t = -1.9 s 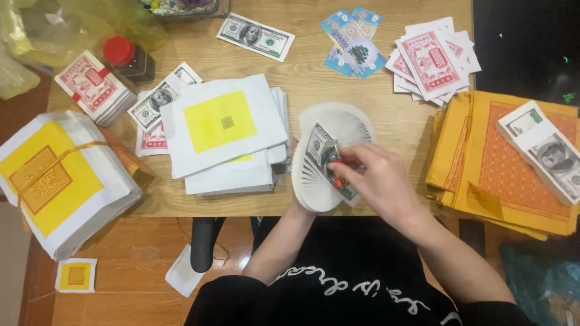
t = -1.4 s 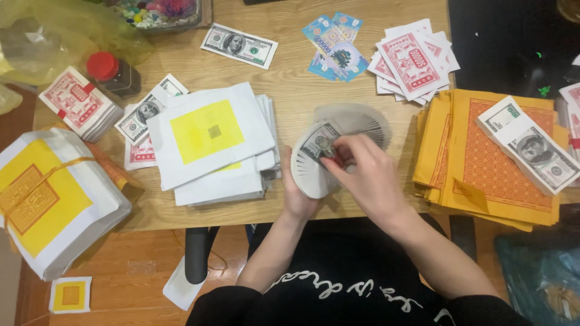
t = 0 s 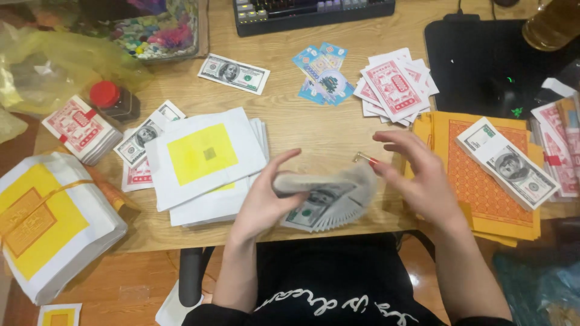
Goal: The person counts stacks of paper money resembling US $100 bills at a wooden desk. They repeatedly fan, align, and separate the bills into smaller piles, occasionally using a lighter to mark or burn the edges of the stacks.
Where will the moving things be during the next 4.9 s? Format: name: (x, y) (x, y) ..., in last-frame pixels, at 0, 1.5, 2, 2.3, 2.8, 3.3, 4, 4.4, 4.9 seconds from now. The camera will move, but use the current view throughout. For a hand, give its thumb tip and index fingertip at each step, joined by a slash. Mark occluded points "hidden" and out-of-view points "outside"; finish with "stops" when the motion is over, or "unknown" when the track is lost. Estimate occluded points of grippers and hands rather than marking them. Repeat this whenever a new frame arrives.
large fanned stack of $100 bills: (326, 197) (340, 176) (340, 176) (341, 177) (339, 170) (342, 179) stops
thin bunch of $100 bills: hidden hidden hidden hidden (329, 178) (338, 173) (349, 167) (335, 166) (329, 176)
left hand: (309, 201)/(299, 152) (325, 188)/(321, 185) (325, 189)/(322, 185) (325, 189)/(322, 188) (322, 185)/(317, 189) (331, 187)/(314, 171) (355, 194)/(365, 166) (349, 191)/(364, 159) (341, 194)/(346, 178)
right hand: (375, 168)/(372, 140) (361, 165)/(370, 129) (356, 161)/(361, 131) (352, 157)/(355, 130) (357, 156)/(362, 153) (374, 167)/(363, 138) (370, 151)/(366, 131) (366, 154)/(351, 132) (346, 155)/(325, 131)

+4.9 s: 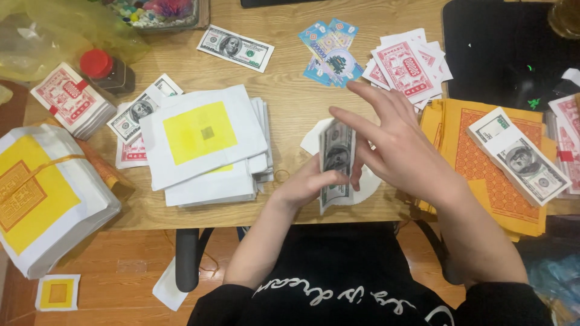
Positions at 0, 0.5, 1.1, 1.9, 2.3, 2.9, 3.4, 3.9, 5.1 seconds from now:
thin bunch of $100 bills: (337, 161) (287, 142) (241, 38) (235, 51) stops
left hand: (346, 181)/(353, 163) (306, 150)/(301, 119) (279, 158)/(258, 117) (283, 155)/(273, 117) (329, 168)/(335, 154) (350, 182)/(353, 166) stops
right hand: (356, 139)/(335, 111) (336, 195)/(330, 130) (279, 14)/(280, 14) (258, 17)/(269, 19) (306, 37)/(305, 31) (385, 132)/(378, 121) (367, 130)/(356, 118) (368, 128)/(353, 120) (353, 132)/(345, 120)

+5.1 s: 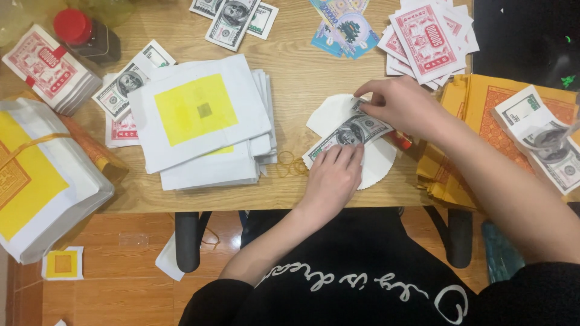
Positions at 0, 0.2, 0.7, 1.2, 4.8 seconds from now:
thin bunch of $100 bills: (350, 136) (350, 136) (360, 135) (349, 124) (245, 22)
left hand: (358, 166)/(362, 146) (358, 167)/(362, 146) (358, 158)/(352, 130) (363, 153)/(385, 120) (342, 153)/(340, 149)
right hand: (365, 111)/(357, 97) (364, 110)/(360, 105) (380, 125)/(366, 92) (414, 104)/(393, 68) (300, 31)/(291, 4)

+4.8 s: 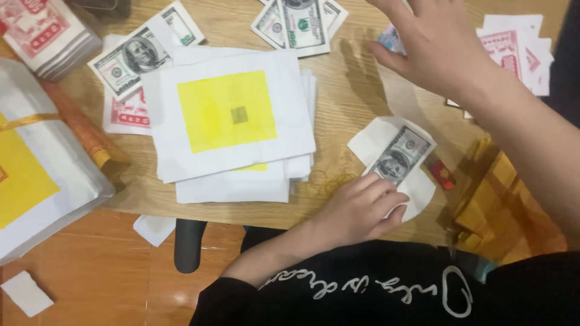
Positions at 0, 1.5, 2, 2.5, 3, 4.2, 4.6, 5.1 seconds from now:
large fanned stack of $100 bills: (393, 167) (387, 159) (417, 159) (379, 162) (412, 184) (430, 191) (429, 197) (419, 196)
left hand: (405, 207)/(403, 200) (405, 214)/(402, 196) (420, 201)/(400, 159) (421, 206)/(406, 202) (458, 234)/(449, 216) (459, 232)/(464, 202) (472, 247)/(477, 226) (452, 242)/(459, 212)
right hand: (385, 44)/(387, 9) (392, 170)/(398, 131) (449, 178)/(448, 166) (439, 233)/(455, 185) (446, 227)/(458, 199) (447, 228)/(449, 201) (446, 235)/(449, 207) (429, 228)/(439, 201)

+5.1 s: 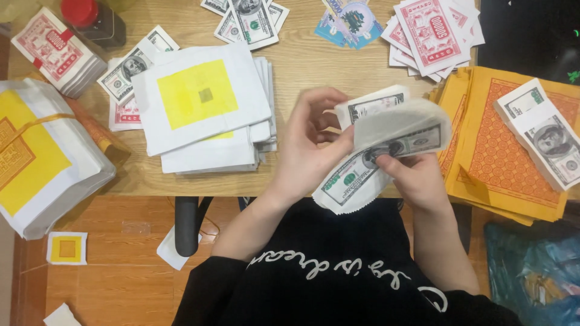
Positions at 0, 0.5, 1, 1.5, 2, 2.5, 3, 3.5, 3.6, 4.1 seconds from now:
large fanned stack of $100 bills: (384, 152) (372, 168) (351, 158) (261, 174) (258, 135) (327, 122) (358, 128) (355, 129) stops
thin bunch of $100 bills: (373, 104) (364, 136) (363, 135) outside (233, 15) stops
left hand: (353, 132)/(346, 99) (347, 170)/(363, 155) (323, 164)/(330, 143) (243, 172)/(249, 162) (239, 135)/(245, 121) (299, 115)/(298, 112) (301, 118)/(303, 105) (298, 119)/(300, 105) (297, 119)/(299, 106) (301, 124)/(305, 112)
right hand: (375, 160)/(381, 136) (460, 169)/(404, 130) (379, 122)/(375, 115) outside outside (323, 123)/(328, 112) (361, 130)/(356, 118) (362, 134)/(355, 119) stops

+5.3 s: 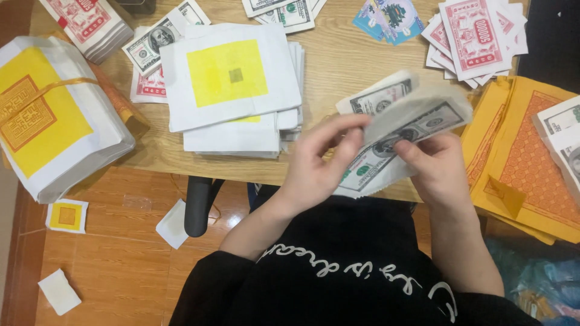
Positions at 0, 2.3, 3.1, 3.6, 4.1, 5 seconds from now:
large fanned stack of $100 bills: (401, 140) (338, 88) (423, 139) (421, 138) (418, 145) (418, 149)
thin bunch of $100 bills: (376, 97) outside stops
left hand: (365, 139)/(369, 115) (321, 92)/(326, 91) (380, 116)/(385, 116) (378, 114)/(385, 116) (379, 122)/(381, 106) (387, 127)/(389, 110)
right hand: (393, 143)/(393, 125) outside (425, 148)/(423, 134) (423, 145)/(419, 131) (420, 149)/(411, 131) (422, 150)/(419, 130)

